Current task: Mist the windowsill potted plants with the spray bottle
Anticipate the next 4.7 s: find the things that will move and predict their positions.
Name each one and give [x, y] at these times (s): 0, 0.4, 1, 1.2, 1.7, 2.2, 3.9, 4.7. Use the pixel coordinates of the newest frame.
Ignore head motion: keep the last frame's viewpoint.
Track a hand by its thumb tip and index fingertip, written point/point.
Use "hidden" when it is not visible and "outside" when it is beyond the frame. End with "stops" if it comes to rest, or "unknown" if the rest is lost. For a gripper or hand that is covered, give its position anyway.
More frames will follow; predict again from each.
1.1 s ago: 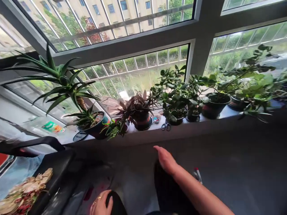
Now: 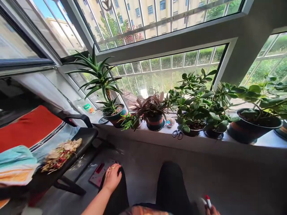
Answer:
white spray bottle with red nozzle: hidden hidden outside outside outside outside hidden [131, 159]
left hand: [119, 172]/[121, 167] [142, 185]/[144, 171] outside/[142, 214] outside outside [115, 194]/[121, 182] [110, 187]/[114, 183] [108, 189]/[111, 185]

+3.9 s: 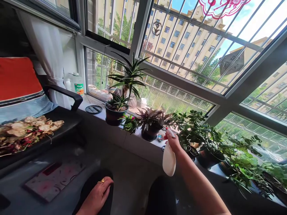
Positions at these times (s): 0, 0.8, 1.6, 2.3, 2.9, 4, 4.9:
white spray bottle with red nozzle: hidden [170, 156] [169, 151] [162, 156] [158, 156] [155, 149] [152, 151]
left hand: [110, 186]/[114, 183] [110, 187]/[113, 184] [110, 186]/[113, 184] [109, 187]/[112, 185] [108, 188]/[112, 186] [107, 187]/[111, 186] [106, 187]/[110, 188]

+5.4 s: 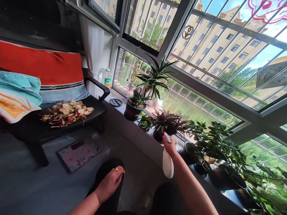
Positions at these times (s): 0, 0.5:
white spray bottle with red nozzle: [168, 159] [174, 162]
right hand: [163, 136]/[163, 138] [170, 138]/[169, 140]

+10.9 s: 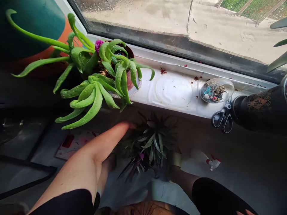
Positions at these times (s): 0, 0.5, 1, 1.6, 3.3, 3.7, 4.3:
white spray bottle with red nozzle: [204, 159] [204, 159] [204, 159] [204, 159] hidden hidden outside

